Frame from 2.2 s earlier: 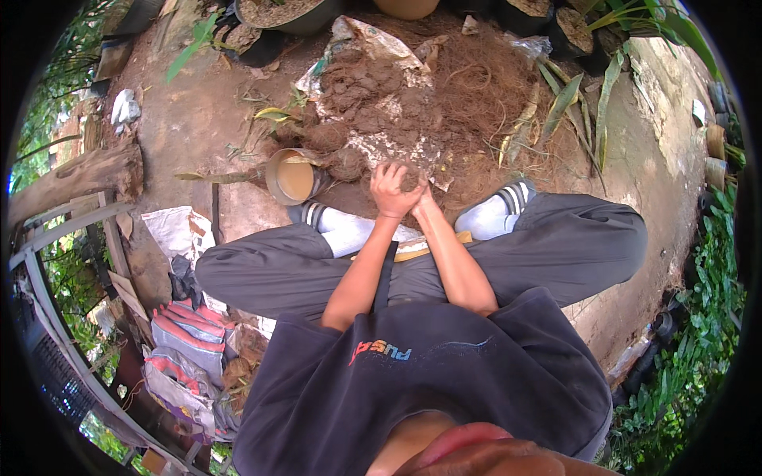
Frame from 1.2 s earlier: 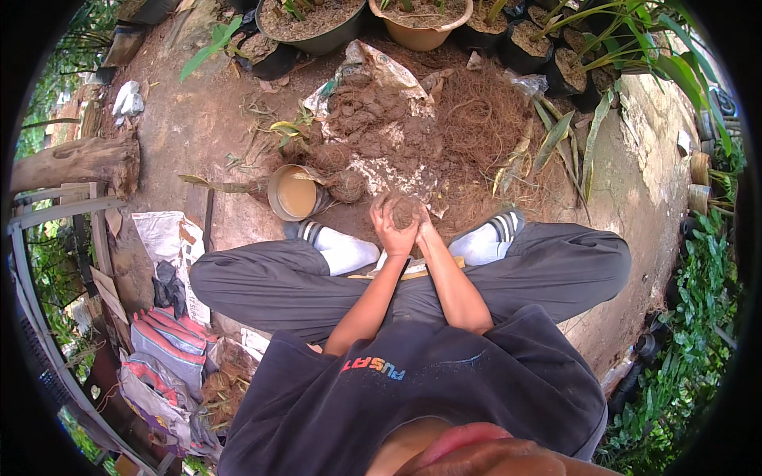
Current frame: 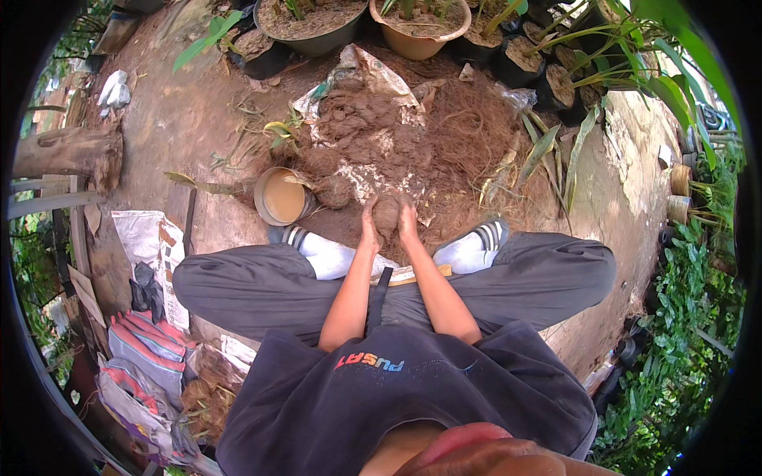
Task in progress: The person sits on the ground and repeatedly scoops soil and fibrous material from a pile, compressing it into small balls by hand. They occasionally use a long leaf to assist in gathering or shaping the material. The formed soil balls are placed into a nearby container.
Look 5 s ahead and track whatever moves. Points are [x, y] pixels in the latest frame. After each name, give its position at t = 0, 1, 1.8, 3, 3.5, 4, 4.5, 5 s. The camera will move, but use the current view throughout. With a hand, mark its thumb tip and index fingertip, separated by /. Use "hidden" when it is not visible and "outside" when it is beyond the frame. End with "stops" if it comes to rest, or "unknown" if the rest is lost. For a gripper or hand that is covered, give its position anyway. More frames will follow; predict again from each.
soil ball: [386, 214] [385, 209] [382, 216] [379, 219] [370, 221] [367, 221] [375, 216] [379, 220]
left hand: [371, 198]/[383, 195] [395, 207]/[387, 198] [366, 202]/[373, 200] [358, 207]/[375, 201] [361, 210]/[379, 201] [352, 210]/[373, 201] [367, 201]/[362, 200] [384, 212]/[377, 210]
right hand: [398, 195]/[393, 191] [404, 205]/[390, 200] [396, 202]/[400, 201] [394, 204]/[402, 199] [383, 210]/[391, 199] [376, 213]/[384, 199] [394, 200]/[378, 200] [395, 207]/[379, 207]

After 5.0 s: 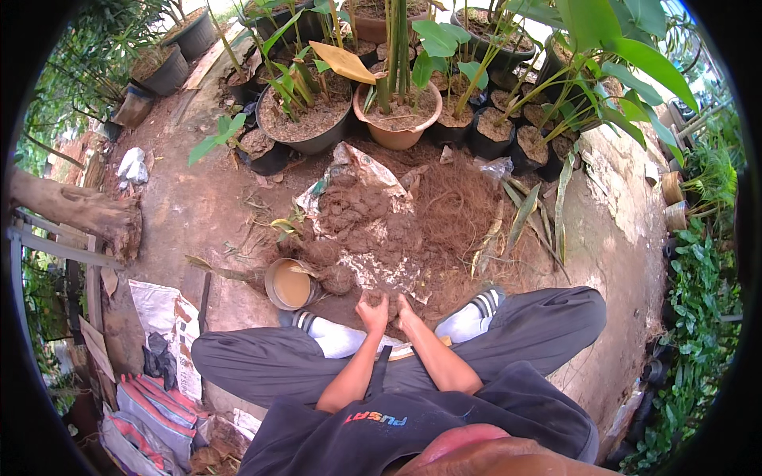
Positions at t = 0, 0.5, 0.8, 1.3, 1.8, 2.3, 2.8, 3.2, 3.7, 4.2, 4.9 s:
soil ball: [382, 302] [391, 300] [390, 301] [387, 293] [381, 285] [393, 288] [430, 281] [453, 272] [411, 278] [398, 281] [388, 281]
short snake plant leaf cutting: [523, 209] [523, 209] [523, 209] [523, 209] [523, 209] [523, 209] [523, 209] [523, 209] [519, 204] [489, 190] [421, 215]
left hand: [385, 295]/[379, 294] [389, 291]/[385, 290] [388, 292]/[384, 290] [375, 282]/[388, 278] [366, 276]/[380, 270] [379, 274]/[394, 271] [420, 263]/[437, 267] [444, 255]/[460, 259] [402, 261]/[416, 260] [388, 279]/[398, 269] [379, 273]/[387, 261]
right hand: [398, 289]/[383, 290] [396, 285]/[384, 288] [398, 287]/[388, 288] [395, 278]/[394, 275] [402, 292]/[407, 277] [551, 241]/[554, 236] [548, 260]/[553, 252] [539, 252]/[546, 244] [529, 234]/[537, 228] [501, 227]/[501, 212] [399, 250]/[403, 242]

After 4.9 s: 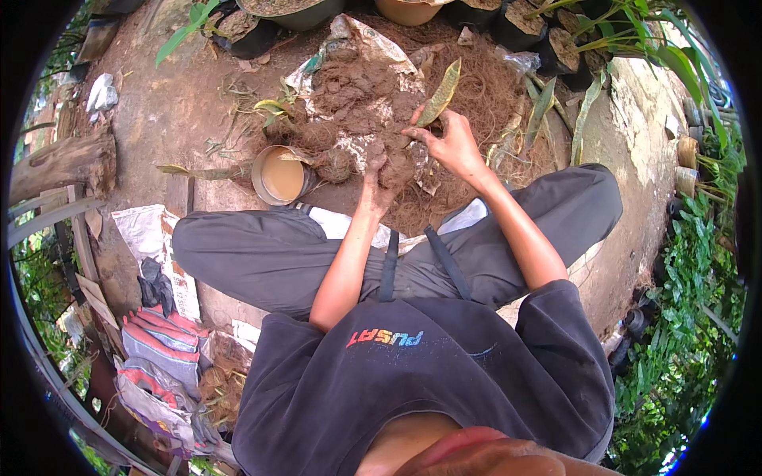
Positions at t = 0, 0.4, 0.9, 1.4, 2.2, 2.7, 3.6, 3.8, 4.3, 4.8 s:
soil ball: [394, 168] [399, 175] [391, 171] [391, 170] [377, 162] [393, 169] [396, 174] [397, 177] [395, 178] [385, 171]
short snake plant leaf cutting: [442, 93] [414, 119] [425, 137] [424, 146] [444, 91] [392, 119] [387, 132] [385, 134] [426, 92] [425, 111]
left hand: [385, 159]/[393, 144] [391, 161]/[400, 149] [383, 160]/[395, 144] [376, 156]/[392, 143] [356, 155]/[375, 143] [383, 173]/[396, 153] [393, 188]/[403, 155] [398, 191]/[397, 163] [377, 170]/[392, 169] [375, 164]/[391, 152]
right hand: [412, 132]/[418, 124] [412, 149]/[411, 137] [406, 157]/[408, 150] [406, 162]/[402, 154] [414, 132]/[412, 123] [399, 164]/[397, 143] [402, 180]/[397, 156] [398, 175]/[398, 154] [412, 130]/[413, 120] [404, 140]/[401, 139]

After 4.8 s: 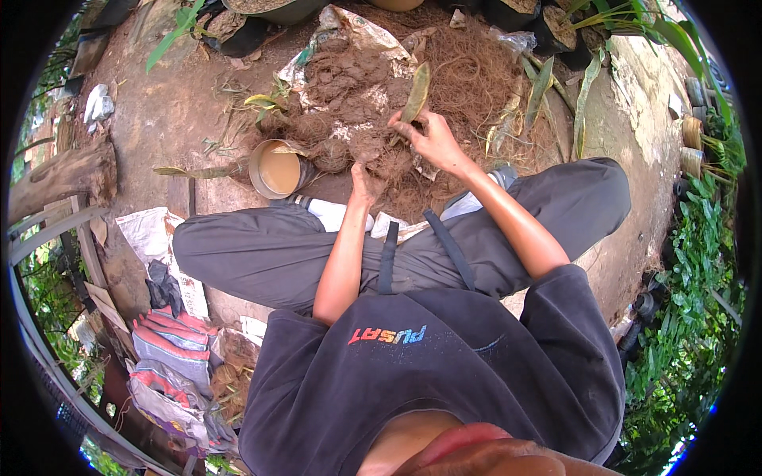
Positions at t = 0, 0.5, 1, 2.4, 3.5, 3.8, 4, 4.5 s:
soil ball: [382, 158] [383, 156] [384, 162] [344, 187] [376, 187] [372, 169] [383, 164] [389, 159]
short snake plant leaf cutting: [417, 94] [401, 139] [403, 127] [318, 156] [394, 170] [403, 139] [427, 117] [410, 106]
left hand: [371, 151]/[387, 139] [360, 143]/[387, 135] [371, 144]/[388, 137] [317, 166]/[352, 154] [348, 159]/[376, 152] [345, 153]/[373, 141] [363, 150]/[378, 137] [403, 171]/[379, 133]
right hand: [398, 125]/[395, 125] [401, 152]/[393, 140] [392, 154]/[399, 121] [394, 161]/[394, 144] [401, 171]/[370, 162] [395, 169]/[376, 149] [389, 147]/[389, 135] [399, 133]/[382, 135]

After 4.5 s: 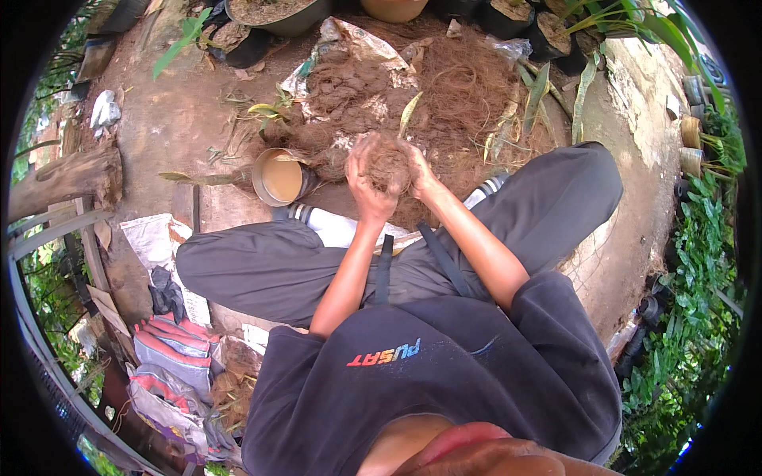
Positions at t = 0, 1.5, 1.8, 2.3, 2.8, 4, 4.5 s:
soil ball: [388, 165] [401, 167] [401, 168] [396, 158] [396, 163] [399, 153] [399, 170]
short snake plant leaf cutting: [408, 114] [425, 130] [426, 128] [383, 119] [394, 127] [391, 105] [399, 122]
left hand: [402, 176]/[378, 141] [377, 155]/[386, 150] [389, 157]/[399, 152] [409, 159]/[392, 142] [405, 161]/[394, 150] [387, 140]/[389, 138] [395, 159]/[399, 159]
right hand: [399, 141]/[382, 143] [407, 151]/[402, 156] [404, 148]/[408, 149] [399, 137]/[383, 142] [404, 146]/[389, 147] [412, 125]/[399, 125] [420, 135]/[407, 132]

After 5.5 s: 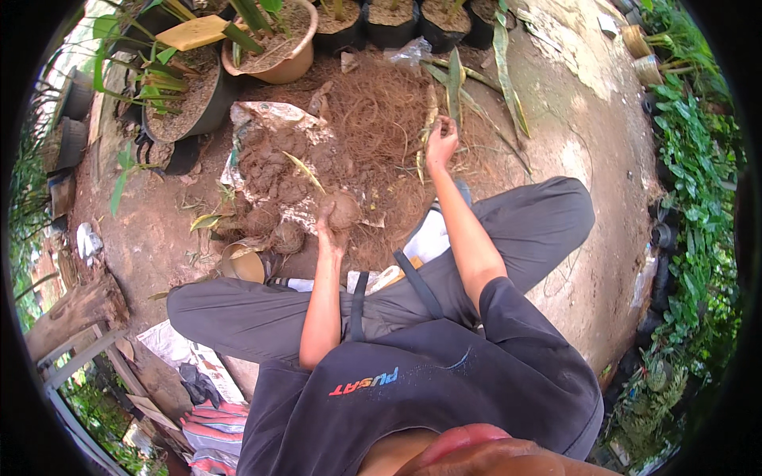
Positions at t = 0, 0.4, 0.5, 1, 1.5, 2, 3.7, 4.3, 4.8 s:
soil ball: [341, 211] [331, 223] [329, 224] [292, 221] [312, 216] [306, 217] [323, 213] stops
short snake plant leaf cutting: [305, 171] [298, 185] [298, 183] [255, 175] [273, 183] [265, 188] [286, 178] [292, 179] [295, 177]
clump of brown coconut fiber: [377, 113] [371, 108] [374, 107] [372, 111] [356, 122] [361, 128] [377, 122] stops
left hand: [331, 206]/[336, 194] [324, 218]/[327, 208] [323, 219]/[325, 210] [280, 216]/[286, 207] [301, 208]/[306, 199] [293, 211]/[299, 203] [306, 203]/[315, 195] [306, 202]/[316, 196] [314, 204]/[322, 196]
right hand: [437, 119]/[438, 118] [392, 82]/[409, 81] [374, 101]/[399, 88] [362, 127]/[372, 106] [374, 154]/[405, 134] [366, 103]/[357, 96] [662, 68]/[653, 57] [656, 203]/[657, 202] [542, 133]/[546, 121]

